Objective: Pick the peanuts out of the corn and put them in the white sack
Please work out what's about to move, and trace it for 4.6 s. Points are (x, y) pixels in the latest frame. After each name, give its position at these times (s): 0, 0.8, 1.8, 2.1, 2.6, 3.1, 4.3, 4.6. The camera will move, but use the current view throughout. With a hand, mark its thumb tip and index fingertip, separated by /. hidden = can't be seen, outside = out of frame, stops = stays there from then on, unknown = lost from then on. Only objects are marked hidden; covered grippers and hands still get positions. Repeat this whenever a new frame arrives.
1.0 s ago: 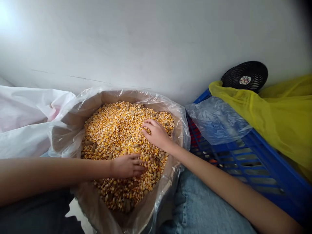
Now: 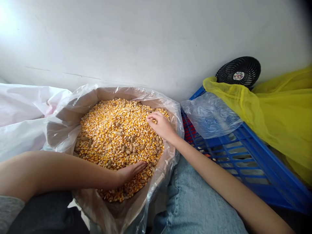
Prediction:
handful of corn kernels: hidden hidden hidden hidden (134, 120) (136, 110) (139, 108) (144, 109)
left hand: (135, 182)/(143, 180) (133, 135)/(143, 127) (130, 124)/(129, 113) (128, 116)/(127, 106) (127, 114)/(130, 110) (130, 104)/(133, 102) (125, 94)/(134, 97) (122, 92)/(133, 99)
right hand: (149, 120)/(147, 121) (148, 123)/(146, 124) (133, 124)/(128, 121) (137, 116)/(140, 108) (140, 115)/(138, 111) (142, 104)/(135, 102) (151, 98)/(141, 98) (152, 99)/(142, 98)

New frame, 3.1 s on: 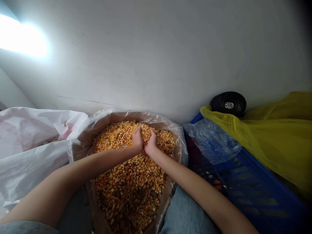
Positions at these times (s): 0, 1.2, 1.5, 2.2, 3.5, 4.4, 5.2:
handful of corn kernels: (145, 133) (148, 131) (152, 132) (154, 136) hidden hidden hidden
left hand: (140, 127)/(142, 126) (136, 119)/(144, 121) (134, 117)/(143, 123) (133, 115)/(145, 124) (133, 116)/(140, 118) (119, 124)/(119, 122) (108, 123)/(109, 128)
right hand: (150, 128)/(144, 125) (159, 123)/(150, 123) (160, 124)/(151, 123) (159, 124)/(152, 122) (142, 132)/(139, 128) (130, 140)/(128, 142) (135, 136)/(131, 140)

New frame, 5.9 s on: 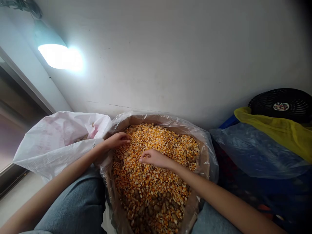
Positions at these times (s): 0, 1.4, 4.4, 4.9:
handful of peanuts: (146, 156) (153, 170) hidden hidden
left hand: (129, 141)/(129, 141) (142, 154)/(141, 156) unknown
right hand: (141, 161)/(143, 163) (154, 172)/(149, 163) (170, 149)/(169, 145) (172, 148)/(172, 146)

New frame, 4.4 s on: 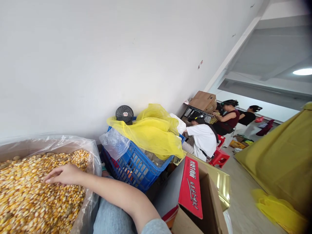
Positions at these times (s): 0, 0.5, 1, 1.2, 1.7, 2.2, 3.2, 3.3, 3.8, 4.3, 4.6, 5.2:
handful of peanuts: hidden hidden (17, 232) outside outside outside outside outside outside outside outside outside
handful of peanuts: hidden hidden hidden hidden hidden hidden (66, 176) hidden hidden hidden hidden (73, 155)
right hand: (45, 184)/(43, 181) (50, 181)/(49, 179) (53, 178)/(50, 178) (52, 177)/(50, 177) (44, 194)/(45, 192) (33, 231)/(33, 230) (57, 166)/(55, 171) (57, 171)/(55, 172) (57, 166)/(59, 168) (62, 159)/(64, 161) (61, 167)/(63, 167) (72, 147)/(72, 146)

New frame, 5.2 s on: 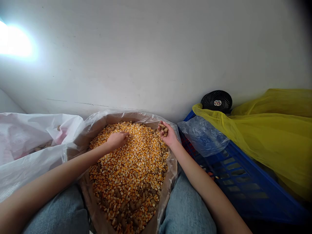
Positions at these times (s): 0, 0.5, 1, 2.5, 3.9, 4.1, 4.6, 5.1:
handful of peanuts: (124, 136) (126, 135) (120, 132) hidden hidden hidden (46, 122) hidden
handful of peanuts: (163, 130) (163, 132) hidden (162, 136) (159, 133) (158, 133) (158, 132) (62, 98)
left hand: (128, 137)/(128, 136) (131, 136)/(129, 137) (124, 126)/(124, 127) (116, 129)/(114, 128) (119, 128)/(119, 127) (118, 127)/(118, 127) (54, 121)/(56, 121) outside
right hand: (163, 124)/(163, 122) (163, 124)/(162, 124) (156, 137)/(154, 136) (159, 127)/(159, 128) (153, 126)/(154, 126) (153, 126)/(154, 126) (153, 127)/(154, 126) (53, 104)/(58, 99)

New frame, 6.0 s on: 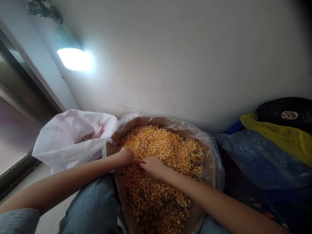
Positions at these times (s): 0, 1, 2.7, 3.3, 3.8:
handful of peanuts: hidden (153, 168) hidden (196, 169) (196, 172)
left hand: (131, 162)/(132, 162) (142, 185)/(142, 184) (158, 177)/(159, 184) unknown
right hand: (143, 171)/(142, 169) (150, 175)/(150, 172) (184, 183)/(192, 180) (187, 159)/(192, 167) (185, 164)/(184, 165)

